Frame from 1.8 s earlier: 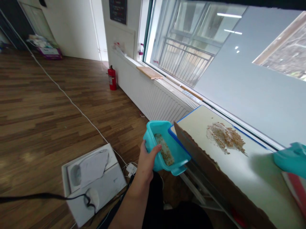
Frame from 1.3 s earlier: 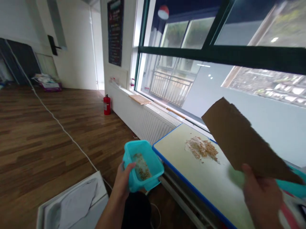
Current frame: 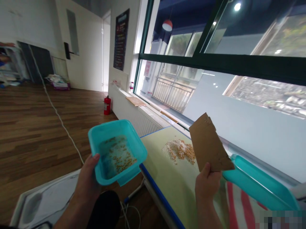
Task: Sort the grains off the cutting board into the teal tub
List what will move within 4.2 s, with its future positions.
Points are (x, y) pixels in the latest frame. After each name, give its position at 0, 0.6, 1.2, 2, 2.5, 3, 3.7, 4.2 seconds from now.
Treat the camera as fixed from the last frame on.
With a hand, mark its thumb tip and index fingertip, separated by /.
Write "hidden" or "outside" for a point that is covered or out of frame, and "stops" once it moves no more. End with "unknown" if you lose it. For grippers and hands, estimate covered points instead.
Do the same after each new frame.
teal plastic tub with grain residue: (118, 151) (101, 152) (102, 155) (99, 156) (98, 157) (102, 159) (108, 163) (109, 164)
brown cardboard sheet: (208, 145) (188, 141) (186, 143) (181, 144) (179, 145) stops
left hand: (103, 153)/(106, 149) (85, 155)/(88, 153) (87, 157)/(90, 156) (83, 158)/(89, 156) (83, 158)/(88, 158) (87, 158)/(91, 156) (95, 160)/(96, 158) (97, 161)/(97, 160)
right hand: (207, 163)/(209, 164) (194, 160)/(196, 160) (189, 161)/(192, 159) (185, 161)/(188, 158) (185, 162)/(188, 159) (184, 162)/(188, 158) (181, 162)/(185, 159) (183, 161)/(186, 161)

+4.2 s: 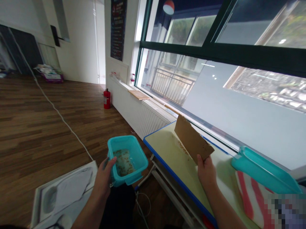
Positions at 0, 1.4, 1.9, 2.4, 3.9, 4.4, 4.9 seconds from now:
teal plastic tub with grain residue: (127, 159) hidden (132, 152) (129, 155) (142, 151) (144, 156) (144, 157)
brown cardboard sheet: (192, 139) (173, 132) (172, 131) (171, 129) (174, 135) (173, 131) (173, 129)
right hand: (199, 155)/(200, 154) (183, 125)/(185, 128) unknown

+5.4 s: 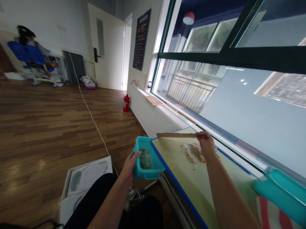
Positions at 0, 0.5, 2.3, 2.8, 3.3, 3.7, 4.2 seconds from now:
teal plastic tub with grain residue: (148, 158) (147, 158) (152, 169) (152, 172) (153, 175) (154, 174) (159, 181)
brown cardboard sheet: (181, 135) (180, 139) (183, 143) (184, 147) (184, 149) (186, 153) (186, 159)
pile of grains and white powder: (196, 153) (196, 153) (196, 153) (199, 159) (198, 157) (199, 154) (200, 153)
left hand: (141, 152)/(140, 151) (140, 152)/(139, 151) (143, 159)/(142, 158) unknown
right hand: (196, 137)/(197, 134) (195, 141)/(196, 138) (201, 145)/(199, 144) (204, 150)/(201, 148) (207, 157)/(203, 153) (208, 160)/(204, 156) (207, 162)/(204, 158)

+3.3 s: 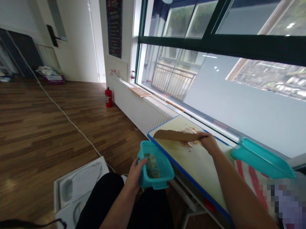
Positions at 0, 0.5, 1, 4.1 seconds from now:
teal plastic tub with grain residue: (155, 165) (156, 164) (162, 168) (168, 178)
brown cardboard sheet: (179, 136) (181, 139) (182, 144) (202, 147)
pile of grains and white powder: (191, 140) (191, 138) (192, 138) (197, 138)
left hand: (146, 157)/(143, 156) (147, 156)/(145, 155) (153, 159)/(148, 159) (162, 171)/(151, 171)
right hand: (199, 139)/(195, 136) (200, 141)/(197, 138) (200, 143)/(197, 141) (223, 156)/(223, 153)

